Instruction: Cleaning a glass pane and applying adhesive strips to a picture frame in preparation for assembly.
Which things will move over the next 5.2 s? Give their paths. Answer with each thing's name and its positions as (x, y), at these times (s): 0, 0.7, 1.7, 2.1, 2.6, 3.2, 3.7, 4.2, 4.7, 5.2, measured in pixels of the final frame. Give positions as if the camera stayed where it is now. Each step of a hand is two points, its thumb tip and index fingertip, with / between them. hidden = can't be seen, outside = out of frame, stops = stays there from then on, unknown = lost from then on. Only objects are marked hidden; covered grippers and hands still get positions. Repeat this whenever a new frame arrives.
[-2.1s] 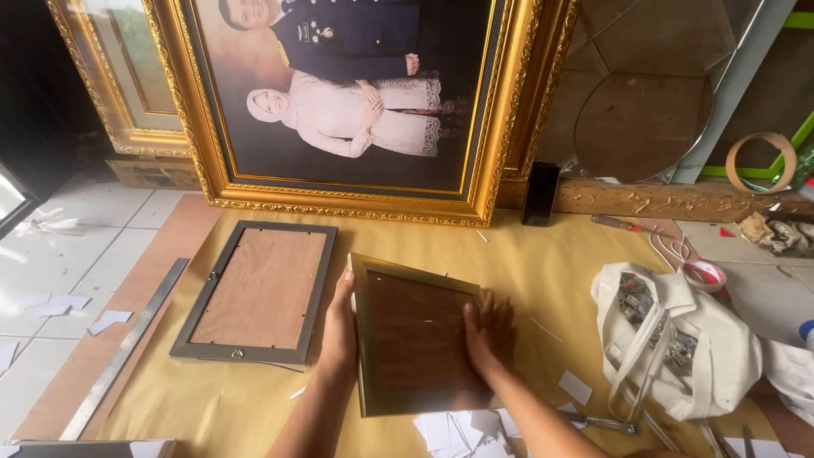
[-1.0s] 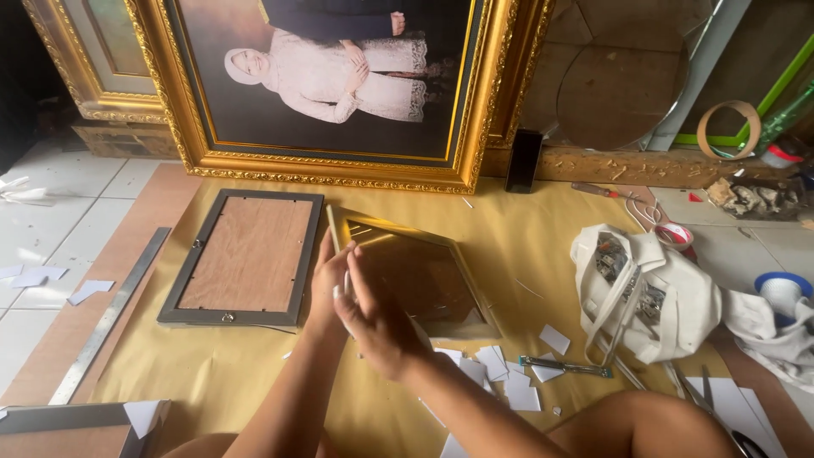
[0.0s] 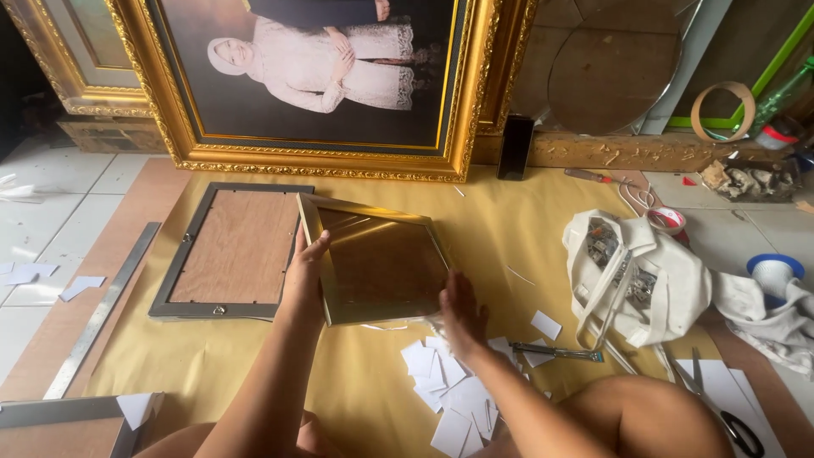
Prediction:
small white wiping cloth: hidden (407, 336) (415, 349) (423, 348) (417, 358) (417, 362) (428, 341) (418, 357) (406, 368) (328, 357)
right hand: (446, 291)/(454, 268) (413, 309)/(446, 284) (446, 345)/(459, 314) (464, 326)/(462, 330) (441, 325)/(440, 314) (453, 326)/(450, 321) (468, 316)/(470, 312) (455, 322)/(452, 315) (434, 307)/(428, 288) (330, 341)/(334, 288)

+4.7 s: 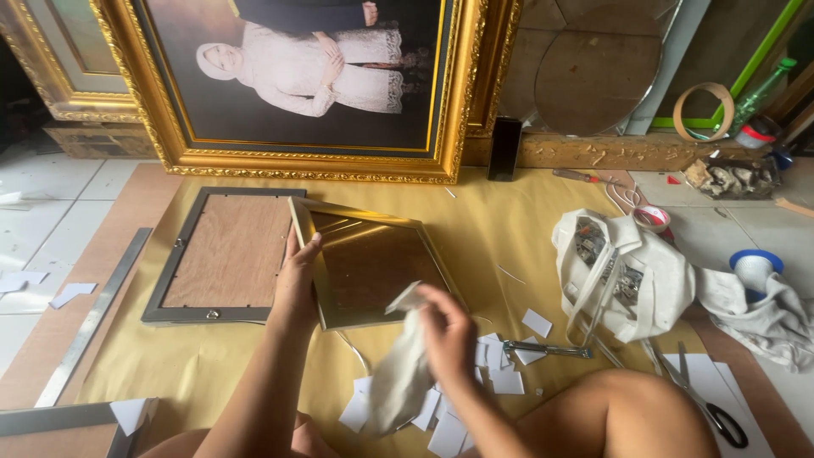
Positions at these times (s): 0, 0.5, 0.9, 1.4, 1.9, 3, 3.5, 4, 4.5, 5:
small gold picture frame with glass: (375, 266) (376, 262) (373, 267) (383, 273) (380, 272) (380, 264) (376, 262) (369, 260) (378, 268) (407, 270)
small white wiping cloth: (401, 366) (323, 356) (404, 352) (363, 297) (451, 297) (383, 260) (328, 239) (428, 256) (482, 321) (537, 326)
left hand: (319, 235)/(309, 210) (321, 233)/(317, 212) (325, 226)/(304, 207) (292, 228)/(315, 227) (304, 210)/(329, 214) (286, 219)/(327, 205) (290, 217)/(326, 211) (320, 233)/(310, 210) (315, 244)/(303, 222) (331, 251)/(310, 226)
right hand: (427, 306)/(421, 287) (325, 340)/(328, 289) (436, 304)/(427, 288) (342, 249)/(331, 226) (442, 269)/(463, 253) (365, 246)/(375, 217) (307, 206)/(316, 188) (412, 226)/(425, 215) (469, 296)/(461, 279) (487, 260)/(495, 252)

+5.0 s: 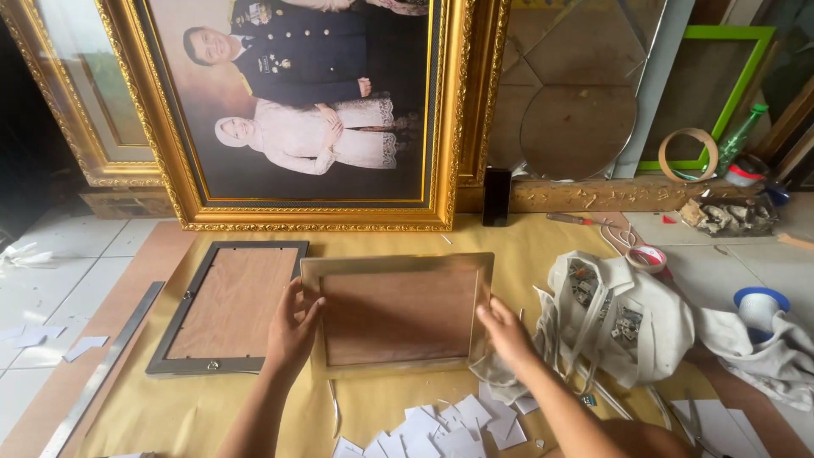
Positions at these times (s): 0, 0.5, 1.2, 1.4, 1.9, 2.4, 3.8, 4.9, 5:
small white wiping cloth: (501, 377) (501, 377) (539, 361) (532, 359) (536, 354) stops
white paper corner piece: hidden hidden hidden hidden hidden (413, 420) (480, 282) stops
left hand: (324, 298)/(305, 274) (318, 293)/(313, 286) (282, 275)/(300, 299) (281, 278)/(298, 301) (279, 274)/(293, 291) (276, 288)/(301, 289) (476, 305)/(470, 274) (478, 301)/(476, 270) (467, 307)/(477, 272)
right hand: (477, 302)/(487, 294) (471, 308)/(489, 323) (502, 360)/(497, 351) (507, 339)/(522, 318) (459, 387)/(458, 384) (418, 426)/(399, 410) (481, 288)/(490, 289) stops

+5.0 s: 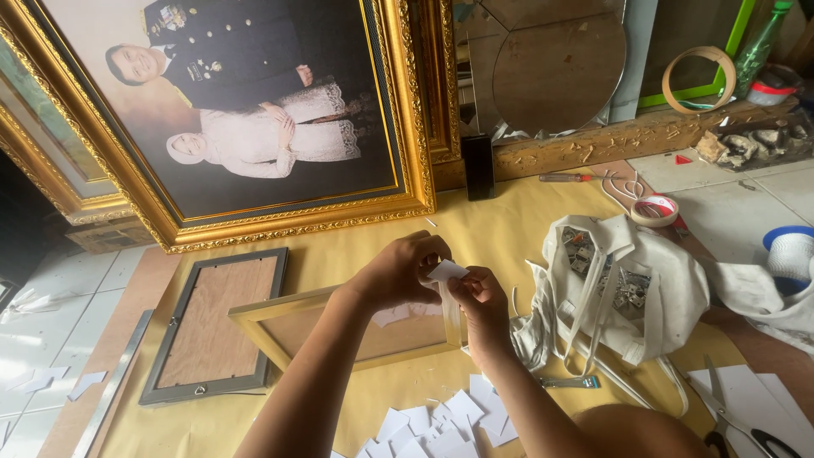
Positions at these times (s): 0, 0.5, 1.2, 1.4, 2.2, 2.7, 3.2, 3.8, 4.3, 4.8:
small gold picture frame with glass: (356, 326) (356, 324) (354, 320) (354, 321) (343, 341) (338, 367) (349, 420) (337, 421) stops
metal stapler with blue tips: (563, 382) (563, 382) (563, 382) (563, 382) (563, 382) (536, 380) (570, 343) (513, 391) (472, 395) (468, 392)
white paper corner piece: (446, 272) (444, 270) (448, 262) (446, 261) (448, 286) (459, 323) (485, 407) (462, 422) (459, 416) (458, 415)
left hand: (436, 304)/(443, 264) (446, 300)/(444, 262) (449, 272)/(428, 265) (451, 268)/(427, 265) (463, 294)/(457, 278) (467, 334)/(462, 318) (483, 415)/(476, 406) (447, 415)/(455, 414) stops
right hand: (447, 278)/(460, 275) (447, 276)/(459, 273) (466, 299)/(470, 282) (448, 300)/(462, 264) (447, 298)/(449, 279) (516, 400)/(515, 372) (562, 330)/(563, 319) (500, 376)/(488, 345) (473, 417)/(456, 378) (472, 417)/(454, 375)

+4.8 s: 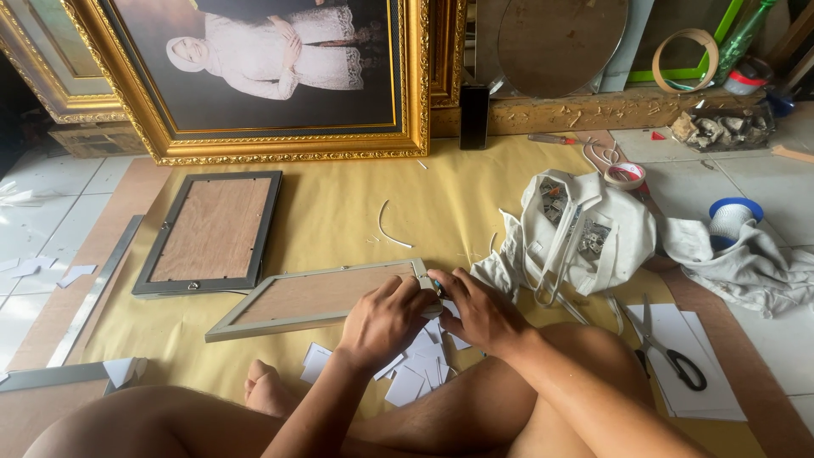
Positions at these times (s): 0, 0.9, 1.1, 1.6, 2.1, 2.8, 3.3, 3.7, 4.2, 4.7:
metal stapler with blue tips: (441, 290) (446, 296) (445, 296) (467, 289) (470, 295) (462, 291) (461, 287) (449, 281) (441, 286) (433, 284)
white paper corner piece: (431, 307) (432, 306) (431, 305) (429, 305) (429, 305) (429, 280) (429, 281) (430, 301) stops
left hand: (424, 311)/(426, 303) (425, 307)/(437, 280) (424, 312)/(437, 281) (425, 307)/(423, 301) (423, 306)/(422, 301) (424, 290)/(423, 276) (424, 294)/(425, 278) (423, 307)/(423, 297) stops
right hand: (442, 312)/(431, 275) (438, 303)/(440, 297) (437, 303)/(440, 300) (455, 295)/(443, 277) (450, 287)/(463, 294) (438, 280)/(441, 277) (435, 281)/(443, 277) (441, 305)/(438, 265) (439, 304)/(428, 267) (438, 302)/(425, 269)

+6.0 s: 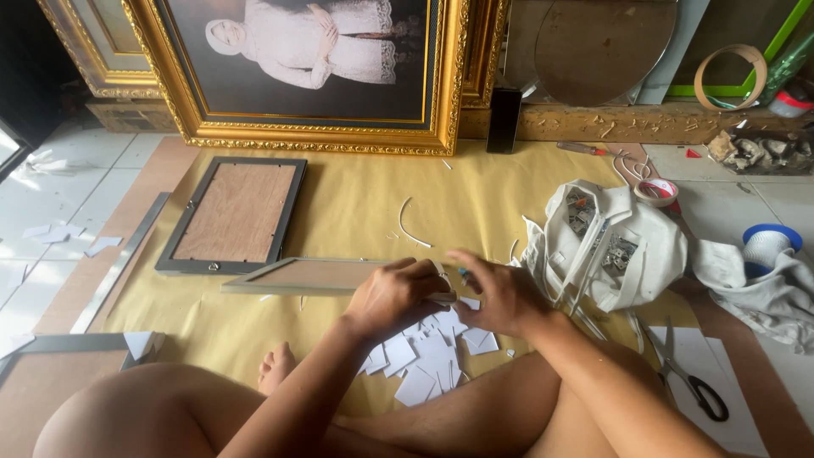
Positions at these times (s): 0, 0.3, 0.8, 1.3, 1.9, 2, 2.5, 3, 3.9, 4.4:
small gold picture frame with glass: (338, 277) (339, 242) (347, 215) (346, 210) (347, 220) (348, 222) (345, 230) (344, 222) (326, 265) (329, 264)
metal stapler with blue tips: (468, 279) (506, 234) (479, 242) (480, 226) (469, 237) (465, 236) (464, 220) (462, 221) (435, 259) (425, 277)
white paper corner piece: (444, 298) (440, 244) (440, 212) (442, 205) (437, 210) (437, 211) (436, 216) (437, 206) (424, 290) (425, 289)
left hand: (443, 306)/(441, 294) (445, 255)/(439, 239) (440, 211)/(425, 202) (437, 203)/(426, 196) (441, 208)/(427, 198) (439, 211)/(429, 201) (433, 217)/(434, 206) (433, 217)/(429, 195) (411, 295)/(419, 286) (408, 291)/(421, 282)
right hand: (454, 305)/(444, 257) (474, 214)/(465, 201) (451, 220)/(443, 210) (452, 205)/(446, 202) (448, 204)/(447, 208) (450, 206)/(448, 207) (439, 212)/(437, 195) (432, 213)/(433, 204) (439, 269)/(416, 230) (420, 295)/(410, 265)

